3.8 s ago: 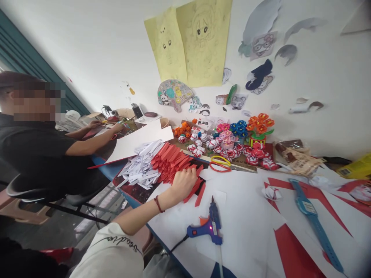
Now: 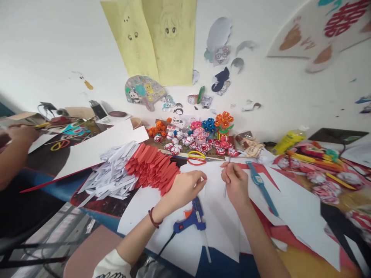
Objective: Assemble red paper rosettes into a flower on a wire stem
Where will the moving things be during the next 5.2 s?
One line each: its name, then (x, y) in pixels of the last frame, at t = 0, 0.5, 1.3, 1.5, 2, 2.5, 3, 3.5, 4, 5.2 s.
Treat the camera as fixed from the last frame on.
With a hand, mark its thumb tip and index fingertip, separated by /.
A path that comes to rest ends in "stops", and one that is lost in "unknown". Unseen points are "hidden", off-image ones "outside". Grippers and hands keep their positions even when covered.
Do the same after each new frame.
bunch of thin gray wires: (227, 176) (235, 181) (234, 181) (233, 176) (222, 172) (212, 156) (214, 153) (215, 162) (217, 169) (216, 166)
left hand: (204, 181)/(205, 181) (205, 186)/(207, 187) (238, 173)/(233, 182) (233, 164)/(231, 173) (221, 166)/(222, 173) (212, 144)/(211, 148) (218, 153)/(214, 157) (220, 151)/(213, 156) (222, 162)/(216, 162) (209, 149)/(214, 150)
right hand: (228, 163)/(221, 167) (238, 172)/(230, 179) (235, 180)/(229, 189) (234, 180)/(226, 186) (222, 172)/(219, 179) (216, 159)/(214, 167) (216, 159)/(213, 169) (216, 163)/(213, 172) (218, 166)/(215, 173) (218, 166)/(213, 172)

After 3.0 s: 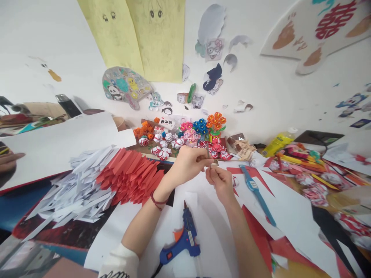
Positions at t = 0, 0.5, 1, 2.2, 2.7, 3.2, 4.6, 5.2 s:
bunch of thin gray wires: (209, 160) (210, 171) (213, 179) (211, 174) (209, 183) (271, 155) (197, 149) (135, 156)
left hand: (213, 160)/(208, 166) (216, 158)/(207, 164) (219, 171)/(211, 171) (208, 164)/(214, 163) unknown
right hand: (211, 167)/(207, 179) (211, 171)/(207, 181) (213, 175)/(210, 184) (213, 176)/(207, 181) (210, 172)/(206, 173) (251, 173)/(242, 172) unknown

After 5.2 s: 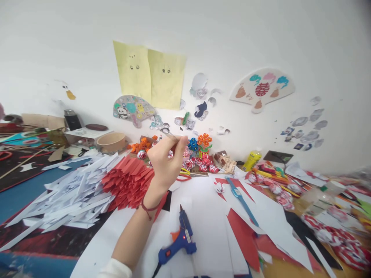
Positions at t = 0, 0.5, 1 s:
bunch of thin gray wires: (169, 137) (64, 145) (70, 138)
left hand: (186, 139)/(187, 144) (157, 139)/(163, 148) (131, 133)/(149, 138)

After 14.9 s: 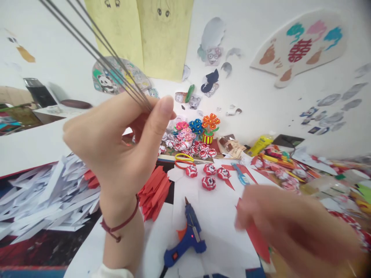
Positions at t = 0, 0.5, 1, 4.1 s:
bunch of thin gray wires: (107, 58) (141, 70) (110, 53) (176, 73)
left hand: (166, 107)/(171, 116) (192, 123)/(191, 132) (185, 119)/(177, 132) (176, 107)/(171, 128)

